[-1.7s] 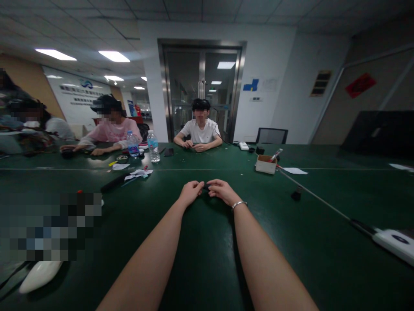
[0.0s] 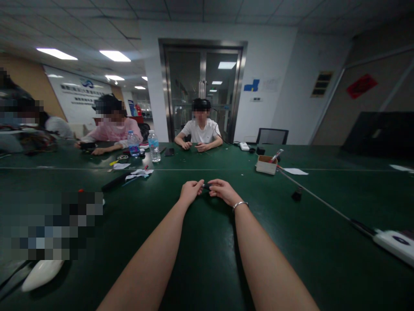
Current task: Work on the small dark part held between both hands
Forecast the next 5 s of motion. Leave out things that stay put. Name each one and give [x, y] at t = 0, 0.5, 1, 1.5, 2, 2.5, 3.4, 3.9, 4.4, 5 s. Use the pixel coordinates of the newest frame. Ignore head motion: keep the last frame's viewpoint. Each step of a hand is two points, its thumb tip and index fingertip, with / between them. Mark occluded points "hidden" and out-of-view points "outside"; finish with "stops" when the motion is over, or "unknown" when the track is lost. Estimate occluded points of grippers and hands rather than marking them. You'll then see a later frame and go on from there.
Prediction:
right hand: [210, 188]/[209, 183] [209, 189]/[209, 183] [209, 189]/[209, 183] [206, 188]/[207, 185] [203, 193]/[203, 190] stops

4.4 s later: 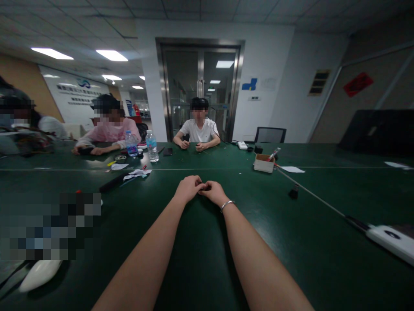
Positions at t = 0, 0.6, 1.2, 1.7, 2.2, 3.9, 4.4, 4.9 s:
small black plastic part: [207, 187] [205, 186] [207, 187] [208, 187] [206, 186] [197, 188] [125, 188] [120, 191]
small black plastic part: [293, 194] [293, 194] [293, 194] [293, 194] [293, 194] [293, 194] [293, 194] [248, 190]
left hand: [205, 185]/[202, 184] [201, 185]/[206, 184] [204, 184]/[199, 184] [206, 183]/[200, 184] [202, 186]/[206, 184] [200, 181]/[197, 183] [128, 177]/[126, 180] [123, 185]/[119, 185]
right hand: [199, 193]/[204, 191] [199, 193]/[203, 190] [199, 193]/[204, 191] [199, 193]/[203, 190] [199, 193]/[203, 190] [212, 188]/[213, 180] [289, 183]/[300, 178] unknown

